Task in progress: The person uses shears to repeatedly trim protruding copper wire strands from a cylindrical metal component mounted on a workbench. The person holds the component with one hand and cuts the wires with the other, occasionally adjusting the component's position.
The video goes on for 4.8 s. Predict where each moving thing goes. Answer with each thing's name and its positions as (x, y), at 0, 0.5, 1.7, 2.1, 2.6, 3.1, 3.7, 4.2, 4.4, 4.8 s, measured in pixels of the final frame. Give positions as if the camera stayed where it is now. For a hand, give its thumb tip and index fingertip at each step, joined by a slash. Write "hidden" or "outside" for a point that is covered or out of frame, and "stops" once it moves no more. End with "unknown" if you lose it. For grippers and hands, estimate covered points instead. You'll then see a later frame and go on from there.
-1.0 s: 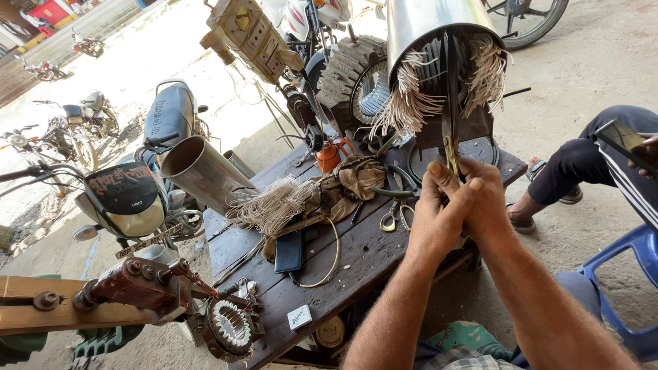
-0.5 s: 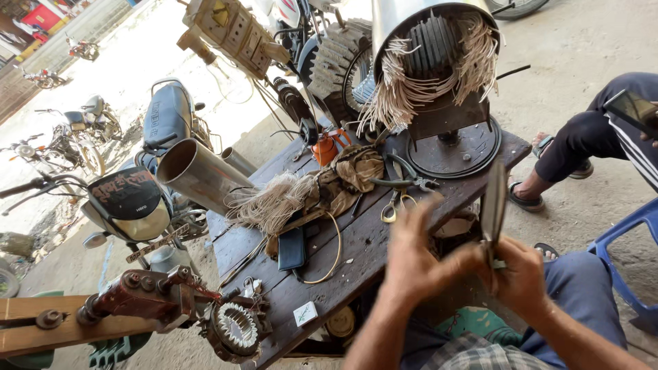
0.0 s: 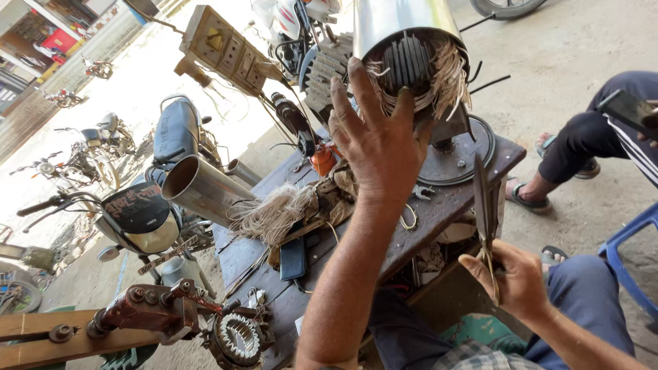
large brass-handled shears: (486, 238) (444, 210) (499, 194) (477, 193) (457, 159) (450, 156) (441, 136) (445, 156) (445, 158) (443, 144)
left hand: (431, 120)/(403, 93) (389, 114)/(380, 120) (366, 179)/(355, 167) (408, 201)/(408, 191) (474, 187)/(444, 155) (459, 193)/(432, 162) (468, 181)/(453, 153) (465, 204)/(450, 181) (470, 204)/(452, 182) (462, 189)/(450, 172)
right hand: (463, 262)/(480, 266) (424, 237)/(442, 246) (554, 217)/(522, 246) (515, 225)/(484, 242) (456, 198)/(452, 191) (442, 183)/(445, 177) (420, 161)/(435, 167) (427, 183)/(442, 187) (426, 188)/(443, 195) (424, 174)/(441, 180)

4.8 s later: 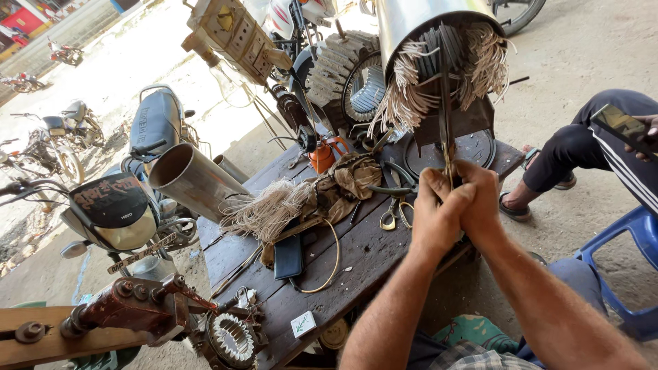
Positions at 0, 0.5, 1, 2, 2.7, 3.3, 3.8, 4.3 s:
large brass-handled shears: (448, 146) (446, 138) (446, 155) (442, 149) (445, 246) (413, 174) (427, 183) (427, 183)
left hand: (467, 191)/(451, 175) (469, 181)/(448, 160) (470, 199)/(446, 176) (462, 194)/(441, 176) (434, 332)/(420, 319) (433, 201)/(419, 183) (436, 116)/(418, 88) (414, 100)/(405, 104)
right hand: (427, 175)/(442, 182) (424, 168)/(437, 169) (427, 188)/(439, 187) (424, 184)/(430, 187) (453, 277)/(469, 266) (415, 189)/(424, 180) (454, 228)/(459, 205) (432, 95)/(502, 42)

